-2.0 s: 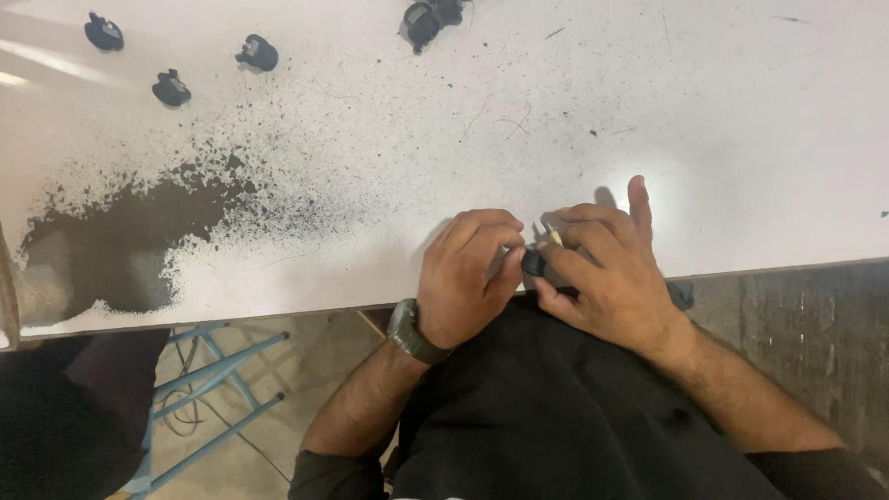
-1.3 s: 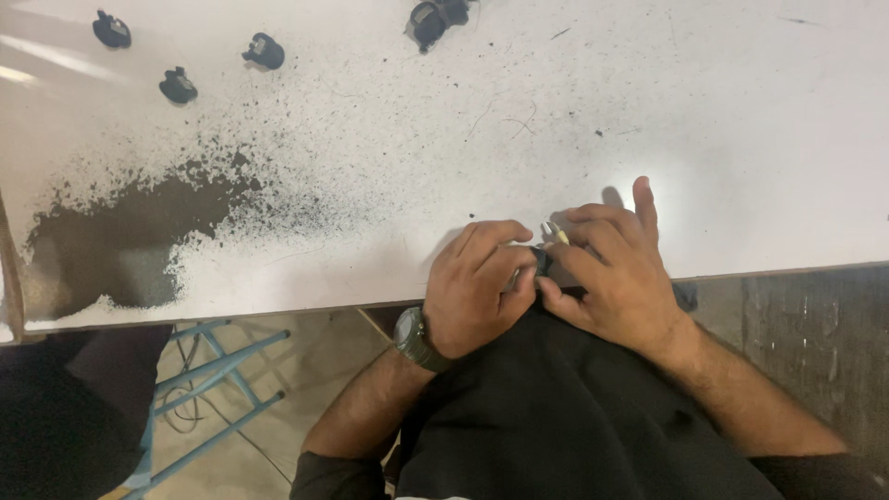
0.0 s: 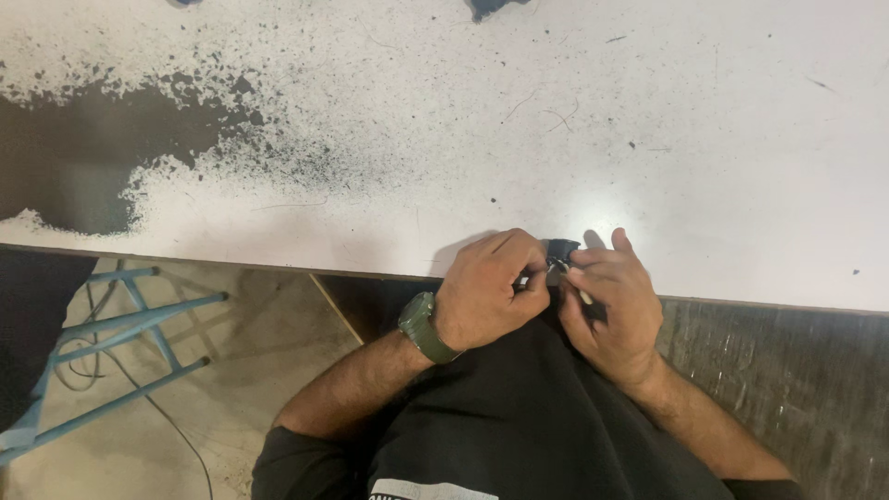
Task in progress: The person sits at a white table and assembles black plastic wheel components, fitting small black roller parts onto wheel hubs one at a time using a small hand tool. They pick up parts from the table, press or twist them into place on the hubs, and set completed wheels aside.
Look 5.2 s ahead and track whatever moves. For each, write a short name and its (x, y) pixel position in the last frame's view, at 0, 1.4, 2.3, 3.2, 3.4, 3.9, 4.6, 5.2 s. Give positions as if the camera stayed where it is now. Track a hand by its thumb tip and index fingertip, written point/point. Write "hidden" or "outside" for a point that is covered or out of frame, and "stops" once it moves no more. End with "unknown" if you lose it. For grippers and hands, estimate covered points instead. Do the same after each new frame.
small blade tool with taped handle: (567, 274) (576, 200) (581, 228) (573, 285) (575, 289) (575, 288) (567, 285) (573, 210)
small black roller part: hidden (534, 225) (557, 250) (552, 248) (556, 248) (550, 244) stops
left hand: (539, 274)/(532, 265) (509, 235)/(526, 206) (539, 272)/(546, 251) (533, 268)/(538, 259) (540, 269)/(539, 263) (539, 260)/(533, 254) (531, 261)/(530, 260) (518, 255)/(533, 213)
right hand: (568, 282)/(577, 277) (553, 265)/(563, 218) (553, 270)/(569, 244) (560, 281)/(566, 272) (559, 280)/(567, 273) (564, 281)/(571, 278) (561, 274)/(564, 276) (553, 268)/(565, 230)

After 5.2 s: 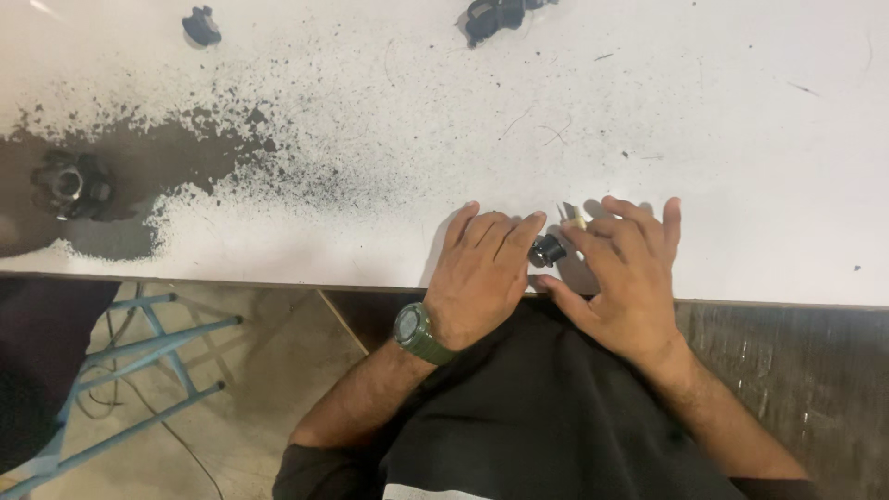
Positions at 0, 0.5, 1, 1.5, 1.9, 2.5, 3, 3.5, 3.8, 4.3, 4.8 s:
small blade tool with taped handle: (572, 218) (568, 240) (567, 241) (585, 269) (586, 291) (577, 270) (724, 168) (601, 213) (572, 214) (575, 227) (578, 286)
small black roller part: (547, 250) (551, 262) (552, 264) (559, 260) (566, 258) (571, 252) hidden hidden hidden hidden hidden
small black roller part: (201, 26) (201, 26) (201, 26) (201, 26) (201, 26) (201, 26) (201, 26) (254, 33) (514, 229) (555, 250) (558, 251)
left hand: (522, 263)/(534, 222) (523, 275)/(525, 263) (535, 264)/(536, 254) (534, 273)/(529, 266) (550, 274)/(542, 268) (554, 272)/(545, 266) (366, 197)/(355, 182) (283, 39)/(262, 14) (507, 240)/(512, 207) (532, 272)/(534, 261) (541, 274)/(541, 260)
right hand: (556, 275)/(565, 237) (551, 283)/(562, 256) (552, 286)/(564, 257) (569, 289)/(579, 276) (576, 288)/(585, 283) (580, 283)/(580, 280) (729, 185)/(737, 174) (607, 226)/(606, 215) (570, 258)/(565, 230) (553, 276)/(567, 239) (567, 285)/(576, 275)

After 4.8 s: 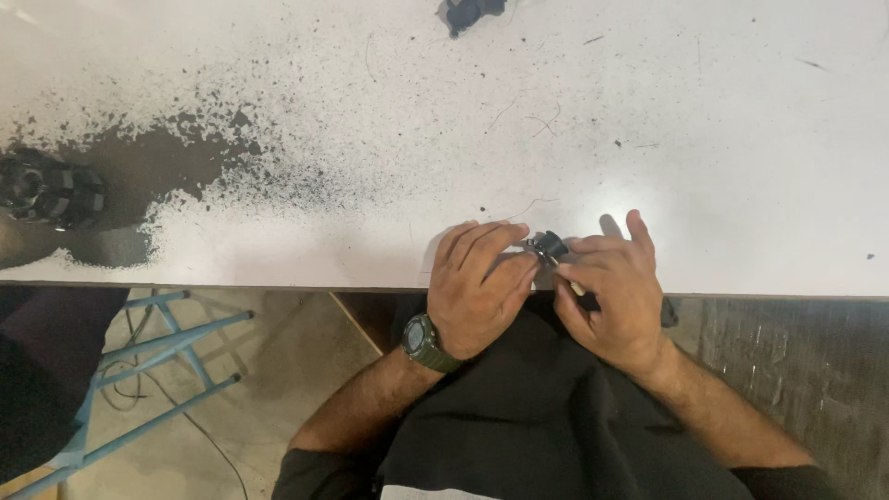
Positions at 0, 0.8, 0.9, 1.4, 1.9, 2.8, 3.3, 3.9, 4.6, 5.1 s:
small blade tool with taped handle: (571, 281) (570, 283) (562, 279) (559, 270) (577, 217) (574, 231) (574, 232) (574, 231) (580, 287) (676, 199)
small black roller part: (549, 246) (546, 246) (546, 246) (549, 246) (557, 243) (548, 254) (550, 255) (551, 256) (558, 255) (594, 202)
left hand: (532, 269)/(531, 255) (531, 266)/(529, 256) (531, 266)/(529, 256) (530, 263)/(532, 250) (533, 257)/(533, 240) (509, 278)/(508, 271) (525, 261)/(529, 254) (533, 257)/(532, 247) (539, 269)/(528, 267) (510, 233)/(509, 233)
right hand: (561, 280)/(569, 270) (561, 279)/(567, 275) (560, 282)/(566, 283) (560, 274)/(560, 278) (562, 264)/(571, 235) (552, 272)/(567, 247) (549, 275)/(566, 251) (551, 275)/(566, 250) (567, 280)/(575, 274) (659, 218)/(675, 213)

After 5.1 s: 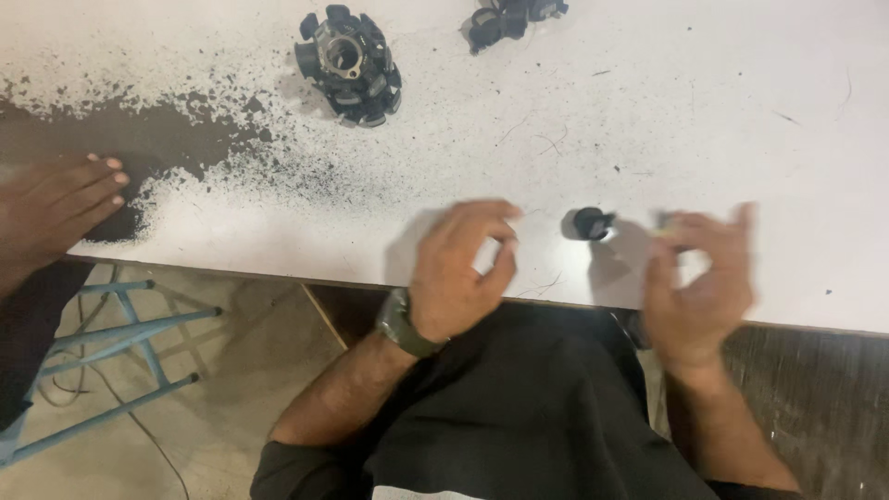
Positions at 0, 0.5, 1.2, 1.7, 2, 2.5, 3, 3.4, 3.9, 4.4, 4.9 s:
small blade tool with taped handle: (667, 225) (637, 232) (640, 66) outside outside (656, 107) (632, 222) (597, 244) (554, 236) (557, 265) (557, 269)
small black roller part: (592, 222) (592, 222) (708, 24) outside outside outside outside hidden hidden hidden hidden
black spoked wheel hub: (339, 53) (339, 53) (342, 38) (366, 88) (355, 89) (315, 125) (463, 199) (529, 232) (517, 239) stops
black spoked wheel hub: (354, 75) (354, 75) (359, 68) (369, 101) (345, 136) stops
black spoked wheel hub: (367, 96) (367, 96) (375, 87) (390, 126) hidden hidden hidden hidden hidden hidden hidden
left hand: (512, 244)/(512, 244) (452, 340)/(447, 339) (363, 39)/(326, 4) (365, 82)/(359, 13) (413, 124)/(322, 27) (373, 190)/(285, 52) (484, 256)/(462, 140) (549, 291)/(516, 220) (496, 240)/(489, 220) (522, 253)/(518, 227) (517, 250)/(516, 235)
right hand: (650, 242)/(666, 238) (634, 237)/(642, 221) (638, 78)/(640, 57) (700, 0)/outside (677, 7)/outside (404, 364)/(385, 359) (626, 235)/(643, 218) (592, 253)/(609, 236) (549, 246)/(563, 228) (545, 264)/(556, 250) (543, 266)/(553, 251)

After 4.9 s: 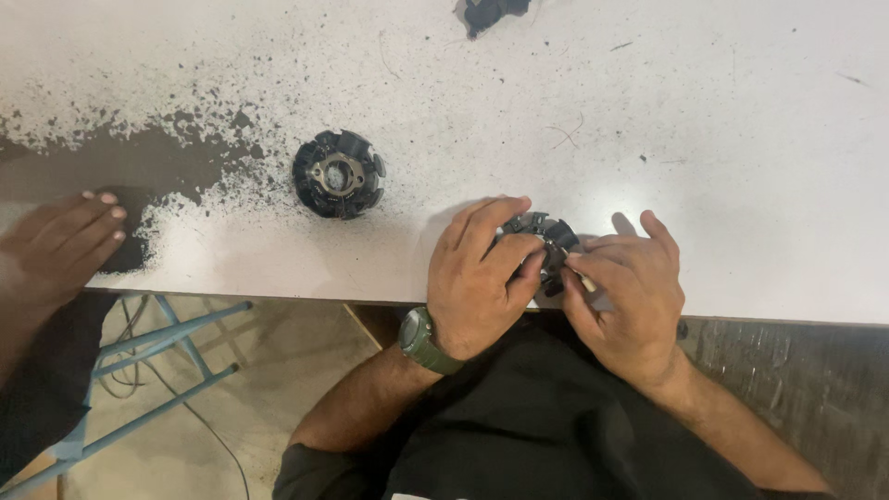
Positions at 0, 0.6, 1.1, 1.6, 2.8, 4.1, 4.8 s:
small blade tool with taped handle: (582, 276) (576, 274) (579, 277) (581, 272) (576, 274) (739, 167) (624, 254)
black spoked wheel hub: (538, 253) (540, 253) (541, 253) (538, 254) (542, 267) (694, 172) (702, 179)
black spoked wheel hub: (338, 174) (338, 174) (338, 174) (338, 174) (338, 174) (327, 177) (520, 260)
left hand: (536, 257)/(534, 242) (541, 257)/(535, 247) (535, 250)/(532, 242) (531, 249)/(526, 236) (529, 252)/(528, 239) (391, 199)/(283, 97) (529, 276)/(512, 231)
right hand: (566, 271)/(576, 258) (565, 269)/(573, 255) (569, 271)/(578, 261) (575, 266)/(581, 258) (563, 267)/(572, 260) (736, 196)/(752, 190) (616, 260)/(640, 248)

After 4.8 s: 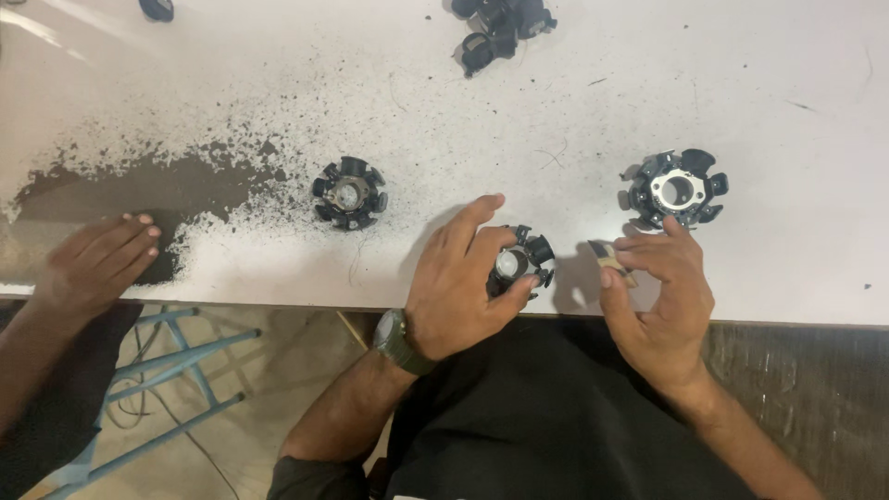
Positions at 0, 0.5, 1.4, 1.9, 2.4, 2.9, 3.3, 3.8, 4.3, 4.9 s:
small blade tool with taped handle: (610, 260) (554, 251) (554, 283) (556, 279) (546, 279) (556, 263) (556, 255) (550, 281) (546, 283) (644, 247)
black spoked wheel hub: (514, 262) (513, 264) (519, 267) (516, 266) (518, 266) (512, 270) (514, 275) (515, 278) (515, 277) (607, 248)
left hand: (525, 282)/(507, 241) (505, 267)/(500, 249) (514, 278)/(512, 270) (511, 266)/(504, 263) (510, 267)/(504, 262) (502, 259)/(499, 239) (506, 280)/(512, 259) (502, 264)/(500, 252) (497, 276)/(497, 260) (379, 221)/(340, 192)
right hand: (603, 266)/(623, 253) (553, 266)/(560, 252) (544, 280)/(546, 265) (543, 279)/(549, 264) (541, 278)/(540, 269) (547, 263)/(554, 249) (545, 260)/(546, 246) (537, 280)/(541, 270) (538, 281)/(539, 274) (628, 243)/(639, 240)

